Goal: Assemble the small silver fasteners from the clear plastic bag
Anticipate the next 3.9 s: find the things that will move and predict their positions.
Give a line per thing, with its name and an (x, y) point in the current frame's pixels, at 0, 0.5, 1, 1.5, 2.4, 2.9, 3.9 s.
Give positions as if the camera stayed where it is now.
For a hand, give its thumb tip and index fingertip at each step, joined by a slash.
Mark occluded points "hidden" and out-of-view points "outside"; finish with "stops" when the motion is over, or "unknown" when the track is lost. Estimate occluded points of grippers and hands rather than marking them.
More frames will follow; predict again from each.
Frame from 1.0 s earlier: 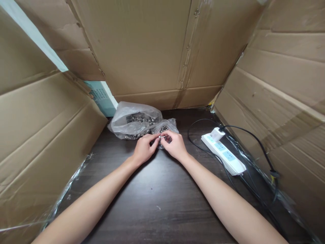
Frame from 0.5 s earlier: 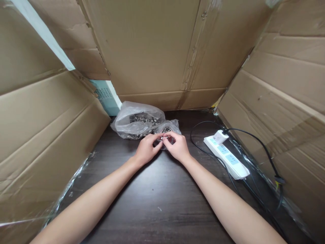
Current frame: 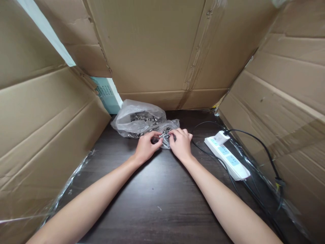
left hand: (162, 139)/(162, 135) (162, 140)/(163, 136) (161, 140)/(161, 141) (162, 137)/(162, 138) stops
right hand: (172, 135)/(168, 135) (168, 137)/(167, 137) (168, 138)/(167, 138) (168, 138)/(167, 138) (166, 139)/(165, 139) (165, 136)/(162, 134) (164, 135)/(162, 136)

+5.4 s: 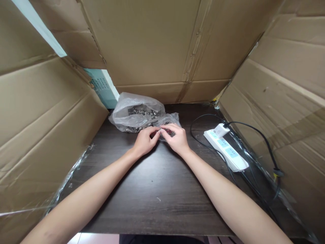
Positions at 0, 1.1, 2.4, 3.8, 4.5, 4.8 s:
right hand: (162, 130)/(159, 129) (167, 126)/(168, 134) (164, 129)/(168, 137) (173, 122)/(170, 131) (170, 122)/(166, 129) (170, 123)/(168, 134)

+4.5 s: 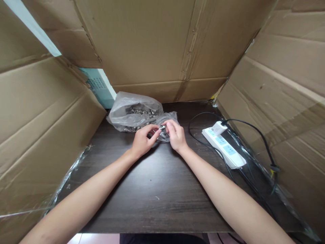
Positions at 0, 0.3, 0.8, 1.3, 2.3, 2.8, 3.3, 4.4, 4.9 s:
right hand: (167, 122)/(163, 129) (167, 122)/(166, 133) (163, 127)/(164, 133) (161, 128)/(163, 135) (165, 123)/(164, 132) (165, 123)/(163, 130) (165, 123)/(162, 131) (161, 128)/(163, 134) (161, 126)/(163, 135)

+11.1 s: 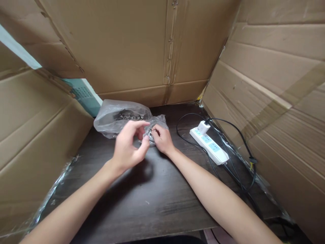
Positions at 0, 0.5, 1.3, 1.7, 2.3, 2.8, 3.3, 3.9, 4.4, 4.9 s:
left hand: (146, 135)/(146, 124) (150, 139)/(152, 132) stops

